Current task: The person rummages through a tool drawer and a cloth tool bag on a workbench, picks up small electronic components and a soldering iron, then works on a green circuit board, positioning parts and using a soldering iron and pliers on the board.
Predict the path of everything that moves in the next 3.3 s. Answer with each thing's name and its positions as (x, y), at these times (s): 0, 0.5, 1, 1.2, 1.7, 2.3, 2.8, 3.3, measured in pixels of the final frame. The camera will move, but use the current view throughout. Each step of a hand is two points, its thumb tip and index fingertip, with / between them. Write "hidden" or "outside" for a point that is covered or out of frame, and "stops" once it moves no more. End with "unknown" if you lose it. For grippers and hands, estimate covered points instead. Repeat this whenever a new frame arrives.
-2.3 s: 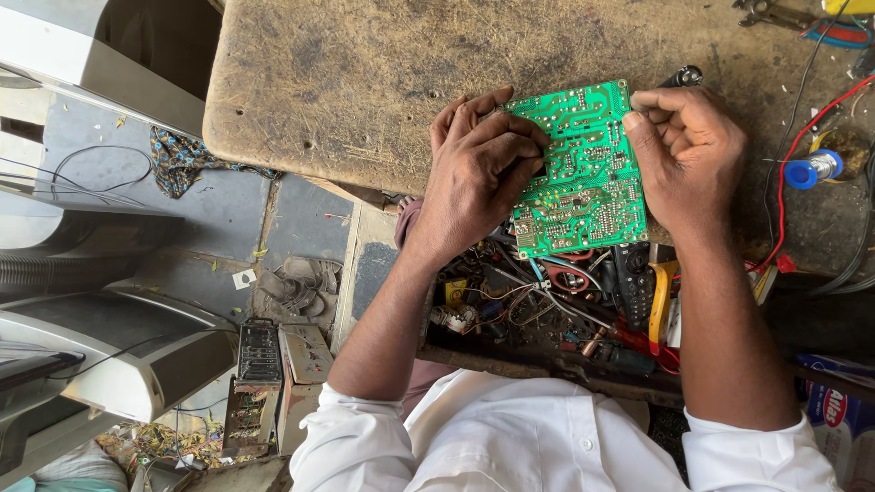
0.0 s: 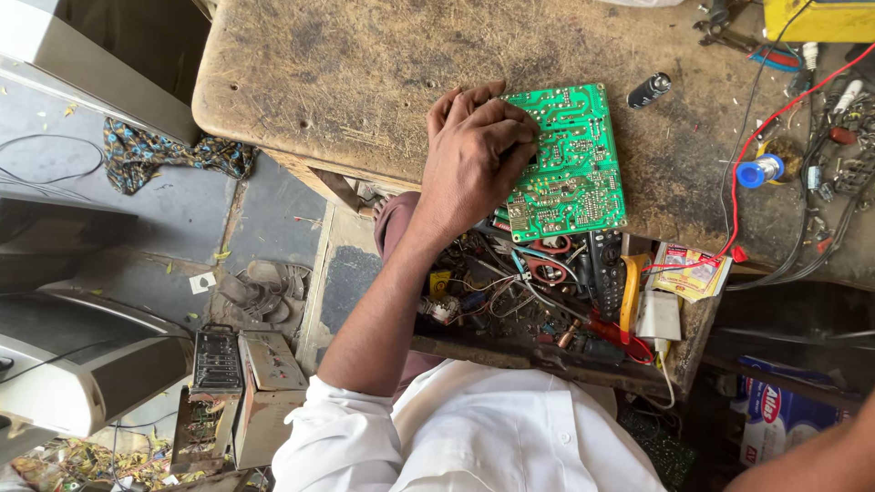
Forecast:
soldering iron with black handle: hidden hidden (691, 191) (690, 187) (677, 180) (649, 152) (652, 154) (661, 139)

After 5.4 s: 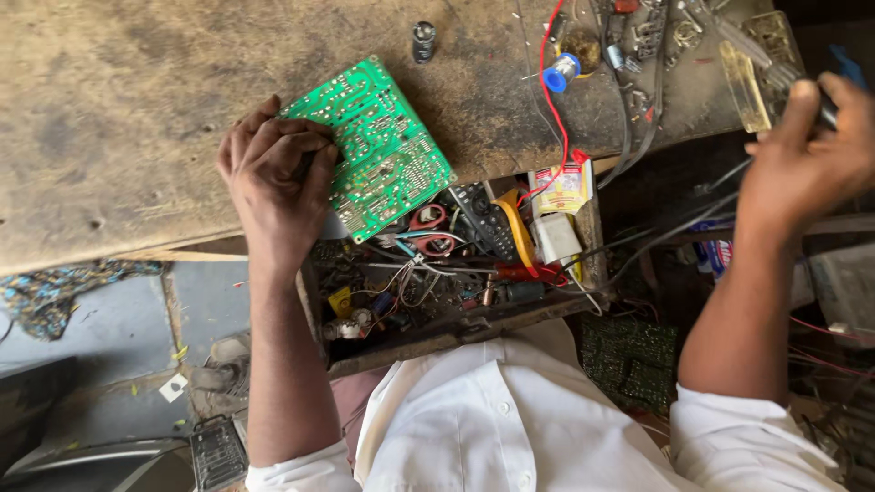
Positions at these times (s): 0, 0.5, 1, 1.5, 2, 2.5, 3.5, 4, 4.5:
soldering iron with black handle: (790, 82) hidden hidden hidden hidden hidden (486, 106) (468, 107) (428, 110)

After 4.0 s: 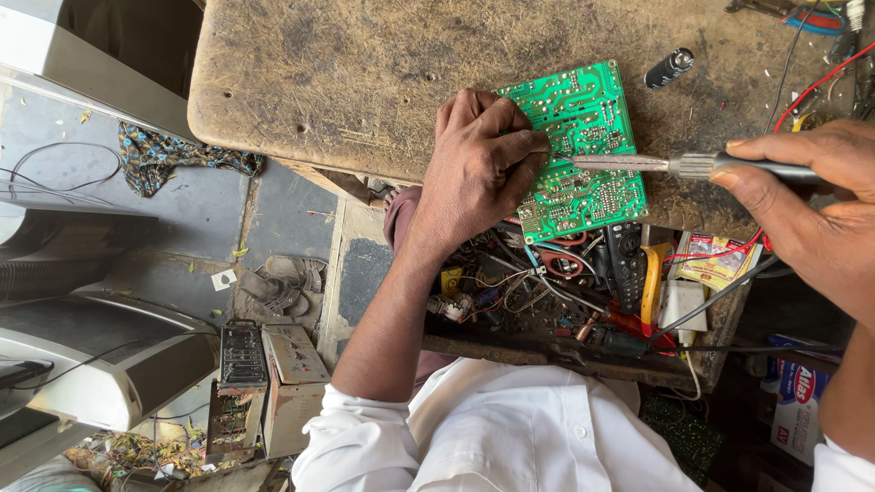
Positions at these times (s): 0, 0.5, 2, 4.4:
soldering iron with black handle: (708, 167) (675, 157) (655, 161) outside
right hand: (724, 173)/(740, 146) (680, 169)/(688, 137) (653, 180)/(674, 157) outside

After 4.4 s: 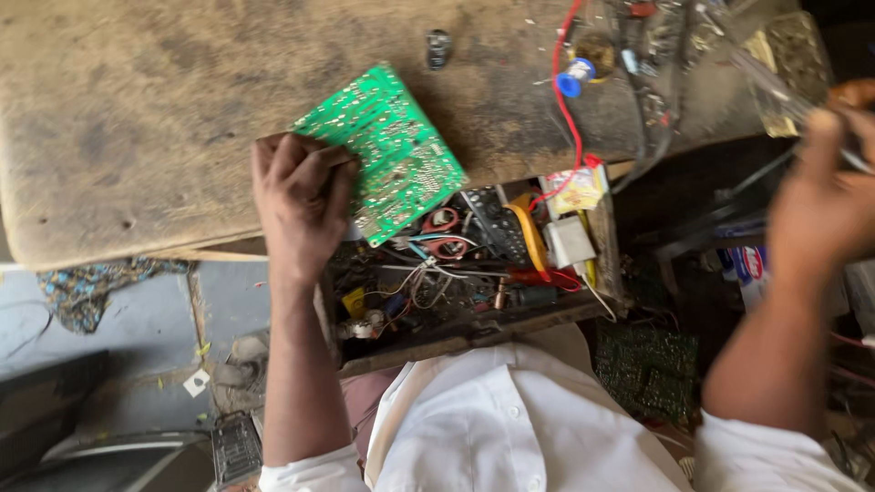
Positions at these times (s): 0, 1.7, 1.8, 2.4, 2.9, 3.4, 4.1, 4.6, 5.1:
green circuit board: (379, 153) (382, 149) (382, 149) (382, 149) (387, 165) (377, 161) (385, 144) (392, 149) (397, 145)
soldering iron with black handle: (800, 108) hidden hidden hidden hidden (723, 55) stops
short red wire: hidden hidden hidden hidden hidden hidden (396, 105) (393, 115) (365, 91)
left hand: (351, 163)/(347, 155) (340, 236)/(307, 205) (334, 235)/(305, 199) (313, 192)/(304, 195) (386, 169)/(379, 149) (389, 198)/(307, 144) (380, 173)/(358, 136) (383, 151)/(372, 125) (378, 136)/(366, 122)

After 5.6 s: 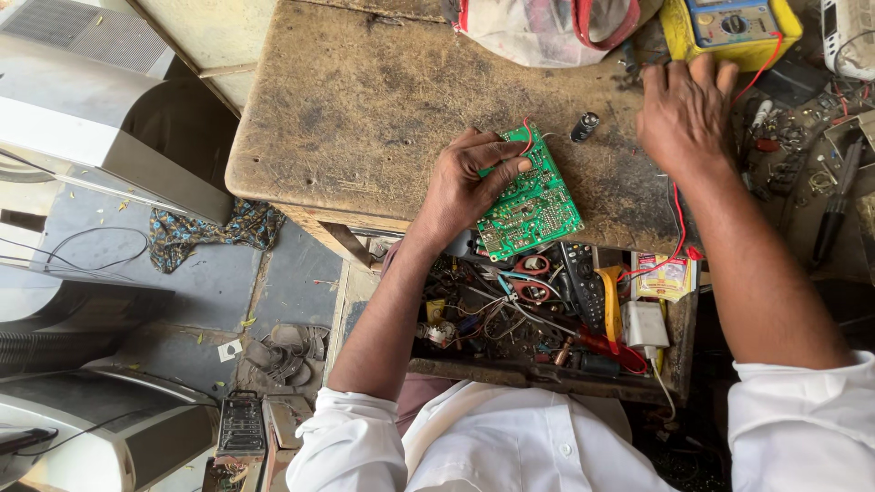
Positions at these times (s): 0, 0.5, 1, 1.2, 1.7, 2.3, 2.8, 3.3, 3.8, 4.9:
cutting pliers with blue and red handles: (654, 75) hidden (571, 325) (556, 332) (697, 337) (639, 300) (603, 282) (581, 246) (574, 234) (564, 232)
short red wire: (529, 138) (535, 146) (539, 157) (542, 160) (500, 131) (456, 168) (453, 177) (460, 167) stops
left hand: (525, 171)/(525, 150) (531, 169)/(531, 158) (536, 166)/(536, 161) (547, 174)/(540, 173) (511, 159)/(506, 131) (474, 183)/(465, 158) (469, 189)/(464, 181) stops
right hand: (651, 105)/(659, 84) (736, 104)/(737, 75) (527, 312)/(528, 270) (506, 327)/(507, 267) (580, 242)/(597, 206) (569, 242)/(583, 204) (564, 230)/(562, 189) (546, 203)/(537, 165) (538, 192)/(530, 164) (538, 188)/(538, 171)

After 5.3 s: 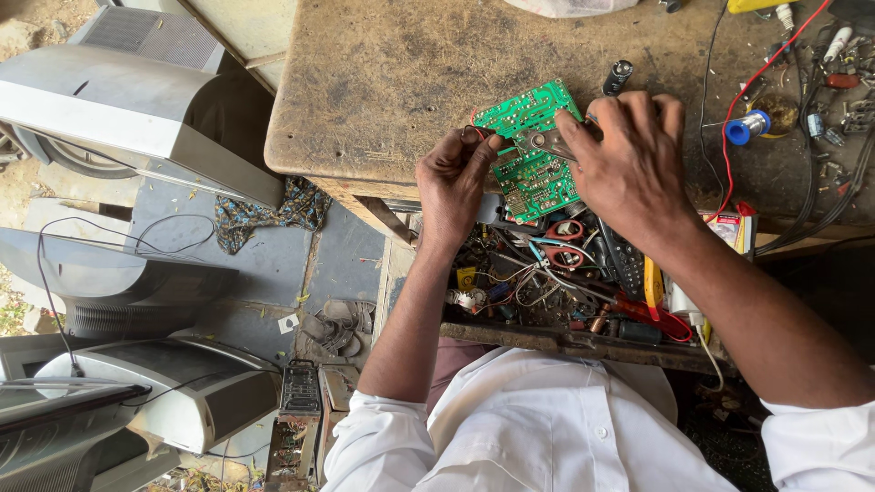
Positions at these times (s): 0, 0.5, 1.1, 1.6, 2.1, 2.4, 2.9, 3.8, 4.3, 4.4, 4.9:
cutting pliers with blue and red handles: (569, 148) (564, 146) (563, 149) (567, 149) (566, 153) (565, 154) (569, 149) (577, 167) (565, 147) (562, 154) (558, 155)
left hand: (495, 143)/(491, 148) (498, 143)/(494, 146) (496, 145)/(493, 143) (495, 143)/(495, 139) (494, 141)/(496, 138) (491, 141)/(495, 137) (491, 142)/(495, 136) (486, 160)/(485, 155) (491, 130)/(490, 132) (496, 125)/(494, 125) (498, 151)/(500, 143)
right hand: (578, 151)/(565, 118) (575, 154)/(559, 120) (570, 162)/(557, 128) (567, 164)/(556, 122) (561, 168)/(558, 131) (556, 169)/(558, 138) (561, 167)/(564, 128) (569, 183)/(566, 167) (547, 162)/(552, 171) (555, 155)/(545, 175) (554, 159)/(544, 170)

